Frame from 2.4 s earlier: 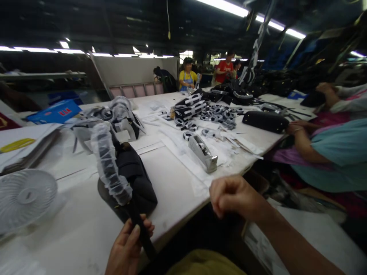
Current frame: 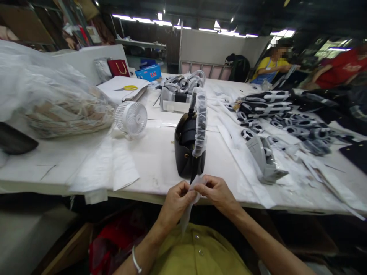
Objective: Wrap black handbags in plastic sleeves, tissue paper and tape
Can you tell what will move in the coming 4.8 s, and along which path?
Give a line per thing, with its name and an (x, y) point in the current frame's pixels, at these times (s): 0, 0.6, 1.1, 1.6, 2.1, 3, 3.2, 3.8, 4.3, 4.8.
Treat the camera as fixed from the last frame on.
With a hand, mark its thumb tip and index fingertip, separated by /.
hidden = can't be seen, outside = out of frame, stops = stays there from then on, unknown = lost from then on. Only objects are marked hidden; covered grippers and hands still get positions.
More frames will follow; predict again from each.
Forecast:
black handbag: (190, 145) (190, 145) (186, 147) (185, 148) (185, 140) (185, 140) (185, 140) (183, 137) (184, 142) (185, 141)
narrow translucent plastic sleeve: (191, 202) (175, 199) (171, 209) (173, 214) (192, 197) (184, 182) (186, 184) (185, 182) (189, 173) (187, 187)
left hand: (197, 192)/(192, 197) (176, 193)/(174, 199) (173, 206)/(171, 211) (175, 210)/(173, 214) (194, 182)/(191, 185) (180, 159)/(179, 164) (184, 161)/(182, 165) (184, 166)/(187, 167) (189, 187)/(196, 173) (186, 165)/(189, 171)
right hand: (196, 184)/(201, 192) (191, 178)/(195, 180) (193, 178)/(195, 178) (188, 180)/(191, 181) (207, 174)/(200, 176) (190, 161)/(190, 166) (189, 159)/(190, 165) (186, 158)/(189, 166) (187, 157)/(191, 165) (189, 158)/(190, 166)

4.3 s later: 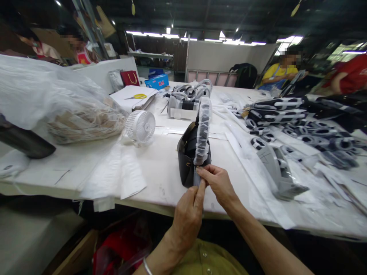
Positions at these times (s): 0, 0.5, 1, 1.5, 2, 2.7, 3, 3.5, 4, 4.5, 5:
black handbag: (194, 153) (195, 152) (195, 150) (192, 150) (195, 150) (205, 150) (207, 151) (207, 152) (194, 153) (186, 151) (192, 152)
narrow translucent plastic sleeve: (198, 184) (196, 200) (195, 195) (195, 193) (197, 193) (198, 188) (198, 188) (199, 188) (197, 188) (196, 181) (198, 207)
left hand: (199, 200)/(206, 185) (195, 175)/(198, 182) (191, 170)/(201, 185) (196, 173)/(202, 185) (199, 176)/(202, 185) (202, 173)/(198, 179) (202, 175)/(197, 180) (202, 175)/(198, 179) (202, 176)/(200, 183) (199, 177)/(200, 187) (202, 178)/(207, 191)
right hand: (196, 167)/(201, 176) (199, 168)/(200, 177) (199, 174)/(199, 181) (196, 167)/(202, 177) (199, 170)/(203, 179) (301, 171)/(299, 176) (295, 174)/(293, 178) (305, 197)/(310, 204) (227, 203)/(230, 210) (197, 174)/(208, 179) (200, 182)/(205, 186)

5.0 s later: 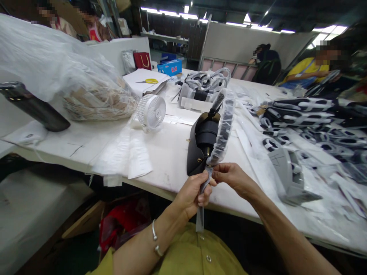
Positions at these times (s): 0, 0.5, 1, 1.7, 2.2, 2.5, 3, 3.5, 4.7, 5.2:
black handbag: (205, 143) (204, 145) (205, 144) (204, 145) (204, 144) (203, 144) (206, 145) (205, 148) (209, 171) (211, 167)
narrow translucent plastic sleeve: (203, 197) (205, 194) (207, 198) (208, 175) (200, 194) (202, 189) (210, 199) (210, 192) (237, 164) (237, 164)
left hand: (211, 170)/(214, 183) (210, 171)/(214, 184) (212, 171)/(213, 187) (208, 179)/(209, 184) (206, 174)/(209, 186) (209, 174)/(211, 185) (216, 210)/(216, 223) (185, 146)/(194, 139) (207, 168)/(204, 157) (209, 172)/(203, 167)
right hand: (208, 174)/(212, 178) (213, 173)/(214, 181) (214, 170)/(208, 176) (209, 176)/(216, 176) (208, 173)/(217, 182) (215, 172)/(213, 180) (212, 164)/(208, 171) (214, 187)/(211, 192) (226, 152)/(225, 142) (213, 144)/(212, 142)

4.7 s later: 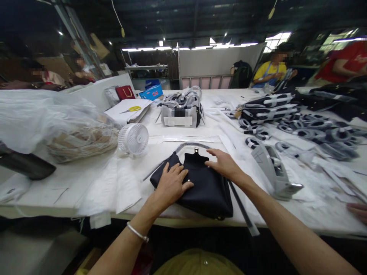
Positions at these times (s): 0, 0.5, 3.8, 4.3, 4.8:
white tissue paper sheet: hidden hidden hidden outside (347, 182)
left hand: (192, 183)/(189, 172) (193, 187)/(189, 182) unknown
right hand: (207, 163)/(206, 152) (197, 157)/(196, 155) unknown

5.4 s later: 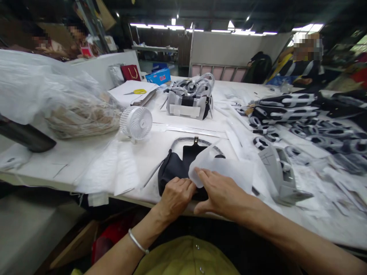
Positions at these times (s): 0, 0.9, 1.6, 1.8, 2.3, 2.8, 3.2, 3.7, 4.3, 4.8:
white tissue paper sheet: (221, 170) (210, 164) (206, 167) (197, 166) (197, 165) (198, 166) stops
left hand: (195, 188)/(194, 190) (181, 183)/(186, 176) (183, 201)/(188, 188) (183, 200)/(188, 190) (180, 177)/(177, 190) (178, 176)/(177, 180) (171, 177)/(170, 180) (174, 178)/(168, 161) (193, 185)/(196, 186) (196, 194)/(201, 183)
right hand: (198, 207)/(194, 175) (208, 185)/(194, 180) (198, 196)/(192, 184) (194, 183)/(192, 185) (196, 184)/(191, 170) (203, 181)/(193, 170) (205, 183)/(193, 174) (203, 186)/(193, 174) (204, 185)/(194, 173) (205, 183)/(195, 173)

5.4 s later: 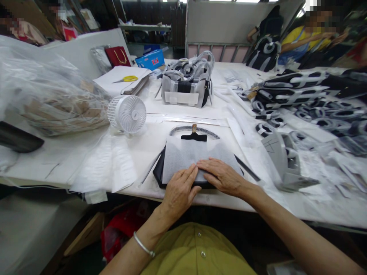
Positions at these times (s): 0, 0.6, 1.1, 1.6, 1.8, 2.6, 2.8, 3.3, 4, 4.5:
left hand: (197, 186)/(199, 169) (199, 188)/(199, 173) (200, 189)/(199, 173) (200, 189)/(200, 174) (200, 190)/(199, 178) (196, 173)/(195, 167) (198, 168)/(196, 167) (201, 172)/(198, 156) (198, 155)/(195, 154) (196, 155)/(192, 152)
right hand: (206, 175)/(195, 167) (200, 173)/(194, 167) (204, 174)/(198, 171) (205, 172)/(199, 170) (203, 175)/(195, 169) (201, 175)/(197, 169) (200, 175)/(198, 172) (199, 157)/(196, 151) (199, 161)/(199, 150) (203, 159)/(200, 152)

